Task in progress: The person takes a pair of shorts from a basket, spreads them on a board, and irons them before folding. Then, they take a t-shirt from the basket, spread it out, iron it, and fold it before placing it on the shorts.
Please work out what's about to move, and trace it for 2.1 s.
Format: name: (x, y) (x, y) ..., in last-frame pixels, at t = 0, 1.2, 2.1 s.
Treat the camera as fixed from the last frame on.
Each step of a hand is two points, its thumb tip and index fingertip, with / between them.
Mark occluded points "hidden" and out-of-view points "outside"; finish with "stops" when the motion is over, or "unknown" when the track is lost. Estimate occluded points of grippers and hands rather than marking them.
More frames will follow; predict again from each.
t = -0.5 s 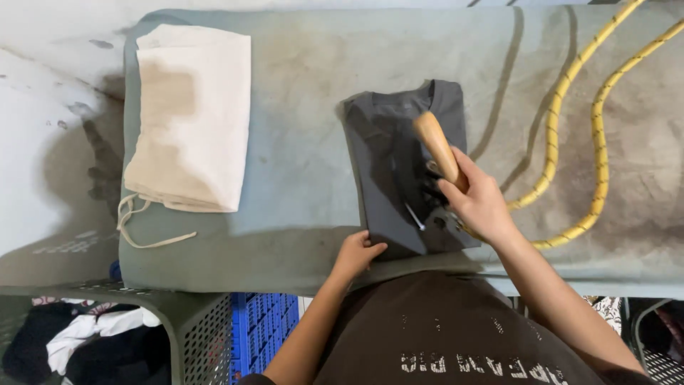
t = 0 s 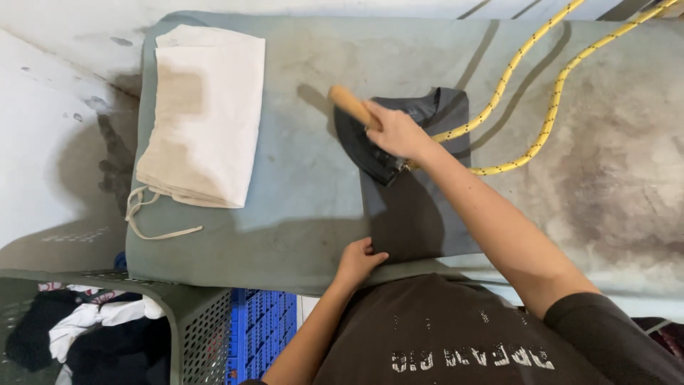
black iron with wooden handle: (369, 137) (536, 182) (542, 188)
folded dark gray t-shirt: (417, 180) (417, 180) (346, 179)
left hand: (387, 256)/(384, 247) (391, 228)/(375, 223) (288, 225)/(283, 185)
right hand: (370, 134)/(368, 100) (551, 186)/(572, 157) (397, 118)/(389, 117)

